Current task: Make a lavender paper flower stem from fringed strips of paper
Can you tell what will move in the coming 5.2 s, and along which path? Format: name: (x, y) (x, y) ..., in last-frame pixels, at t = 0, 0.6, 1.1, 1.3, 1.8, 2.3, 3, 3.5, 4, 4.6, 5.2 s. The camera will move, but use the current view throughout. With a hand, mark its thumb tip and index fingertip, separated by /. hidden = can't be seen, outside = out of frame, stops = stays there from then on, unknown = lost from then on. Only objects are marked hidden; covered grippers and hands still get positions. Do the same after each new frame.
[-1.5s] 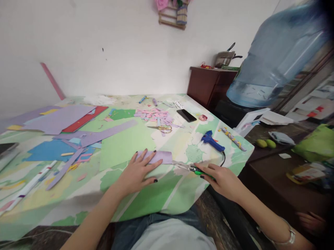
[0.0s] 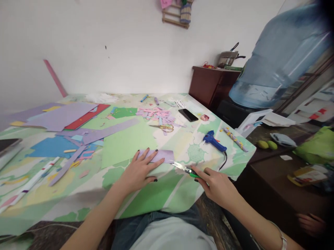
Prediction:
green utility knife: (192, 174) (189, 173) (189, 173) (189, 171) (189, 170) (191, 170) (184, 171) (180, 172) (177, 172) stops
left hand: (154, 177)/(164, 159) (154, 177)/(164, 159) (144, 180)/(154, 161) (139, 183)/(151, 165) (135, 181)/(147, 167) stops
right hand: (198, 179)/(192, 166) (194, 178)/(188, 166) (194, 177)/(187, 165) (195, 176)/(188, 164) (194, 173)/(187, 163) (196, 173)/(188, 163) (188, 174)/(180, 164) (185, 175)/(177, 164) (182, 175)/(174, 164) (179, 175)/(172, 165) (181, 174)/(173, 165)

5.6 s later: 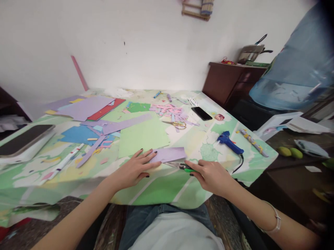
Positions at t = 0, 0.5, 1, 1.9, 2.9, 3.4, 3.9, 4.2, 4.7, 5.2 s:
green utility knife: (189, 169) (190, 169) (189, 169) (185, 170) (197, 163) (192, 153) stops
left hand: (148, 172)/(161, 163) (148, 173)/(157, 165) (147, 169)/(154, 165) (160, 156)/(162, 151) (174, 147)/(173, 145) (173, 150)/(173, 150) (170, 159)/(178, 147) (167, 167)/(178, 154) stops
right hand: (194, 172)/(186, 161) (195, 172)/(186, 162) (194, 172)/(186, 162) (189, 174)/(183, 164) (199, 166)/(202, 162) (198, 155)/(194, 152) (198, 154)/(194, 153) stops

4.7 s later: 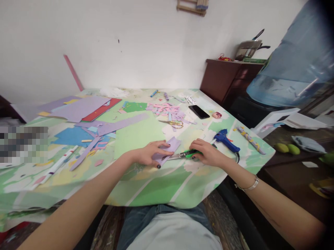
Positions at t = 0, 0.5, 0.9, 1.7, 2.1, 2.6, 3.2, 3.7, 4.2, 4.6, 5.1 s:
lavender paper rectangle: (168, 151) (168, 150) (168, 151) (168, 151) (168, 151) (168, 151) (168, 151) (168, 152) (169, 152) (146, 118) (140, 116)
green utility knife: (189, 153) (189, 155) (189, 157) (188, 158) (188, 158) (192, 158) (185, 163) (196, 148) (195, 127) (193, 130) (193, 130)
left hand: (162, 167)/(174, 154) (161, 168)/(173, 154) (161, 168)/(173, 155) (160, 157)/(172, 156) (160, 156)/(173, 156) (160, 156)/(172, 156) (159, 156)/(172, 155) (164, 158)/(173, 155) (164, 151)/(175, 149) (149, 120)/(150, 111) (147, 116)/(142, 108)
right hand: (195, 154)/(191, 153) (194, 156)/(190, 155) (194, 157)/(191, 157) (194, 158)/(191, 158) (194, 159)/(191, 159) (196, 159)/(193, 159) (190, 163)/(188, 163) (199, 152)/(198, 150) (194, 128)/(191, 123) (173, 124)/(174, 121) (172, 125)/(172, 116)

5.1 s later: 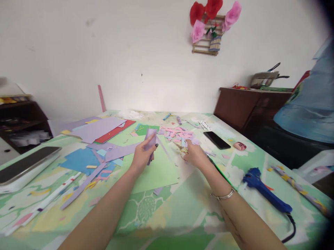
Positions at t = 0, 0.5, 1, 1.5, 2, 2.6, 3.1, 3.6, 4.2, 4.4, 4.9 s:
lavender paper rectangle: (151, 144) (147, 141) (143, 143) stops
gold-handled scissors: (182, 149) (176, 151) (165, 158) stops
thin lavender paper sliver: (163, 147) (157, 176) stops
left hand: (158, 145)/(154, 135) (155, 143)/(151, 144) (148, 143)/(147, 141) (148, 143)/(145, 142) (148, 144)/(146, 142) (148, 144)/(145, 142) (147, 144)/(145, 142) (147, 144)/(146, 142) stops
right hand: (185, 156)/(186, 144) (171, 154)/(175, 154) (164, 162)/(170, 161) stops

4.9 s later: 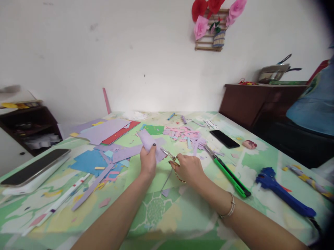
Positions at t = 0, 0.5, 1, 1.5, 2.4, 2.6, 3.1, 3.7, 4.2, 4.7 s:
lavender paper rectangle: (151, 144) (151, 144) (153, 144) (153, 144) (154, 144) (154, 149) (151, 153) (144, 152) (148, 151) (157, 154)
gold-handled scissors: (173, 159) (174, 158) (174, 158) (174, 158) (186, 150) (191, 149) (198, 154) stops
thin lavender paper sliver: (167, 178) (167, 178) (167, 178) (167, 178) (167, 178) (167, 178) (170, 176) (197, 159) stops
small lavender paper scrap: (165, 192) (165, 192) (165, 192) (165, 192) (165, 192) (165, 192) (165, 192) (165, 194) (165, 191) (185, 151)
left hand: (155, 144)/(154, 143) (157, 144)/(154, 143) (158, 145)/(156, 144) (158, 144)/(156, 143) (161, 145)/(160, 144) (159, 145)/(165, 145) (165, 152)/(167, 153) (164, 155)/(158, 157) (162, 153)/(158, 153) (163, 151)/(162, 152)
right hand: (172, 162)/(179, 162) (173, 161)/(180, 162) (172, 160)/(179, 161) (172, 161)/(179, 161) (187, 154)/(189, 149) (195, 153)/(193, 149) (175, 172)/(171, 173) (168, 195)/(162, 190) (168, 192)/(169, 194) (187, 148)/(190, 148)

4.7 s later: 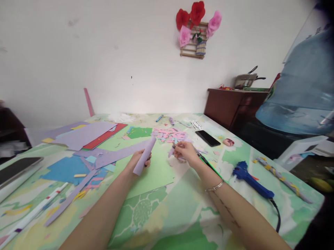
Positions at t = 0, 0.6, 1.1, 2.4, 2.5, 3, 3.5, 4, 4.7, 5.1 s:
lavender paper rectangle: (145, 156) (156, 166) (156, 166) (159, 162) (159, 162) (159, 162) (158, 163) (162, 163) (161, 161) (160, 160)
small lavender paper scrap: (172, 151) (182, 144) hidden hidden hidden hidden hidden hidden hidden hidden
left hand: (151, 153)/(149, 153) (158, 158)/(159, 157) (156, 159)/(160, 160) (153, 161)/(153, 165) (153, 161)/(153, 164) (152, 164)/(151, 167) (148, 164)/(145, 168) (158, 163)/(158, 165) (159, 163)/(157, 166) (158, 161)/(159, 162)
right hand: (174, 148)/(176, 148) (182, 144)/(183, 146) (167, 167)/(162, 166) (169, 163)/(164, 161) (169, 162)/(164, 161) (168, 164)/(165, 164) (170, 164)/(166, 164) (171, 162)/(167, 164) (168, 159)/(164, 159) (163, 160)/(164, 162)

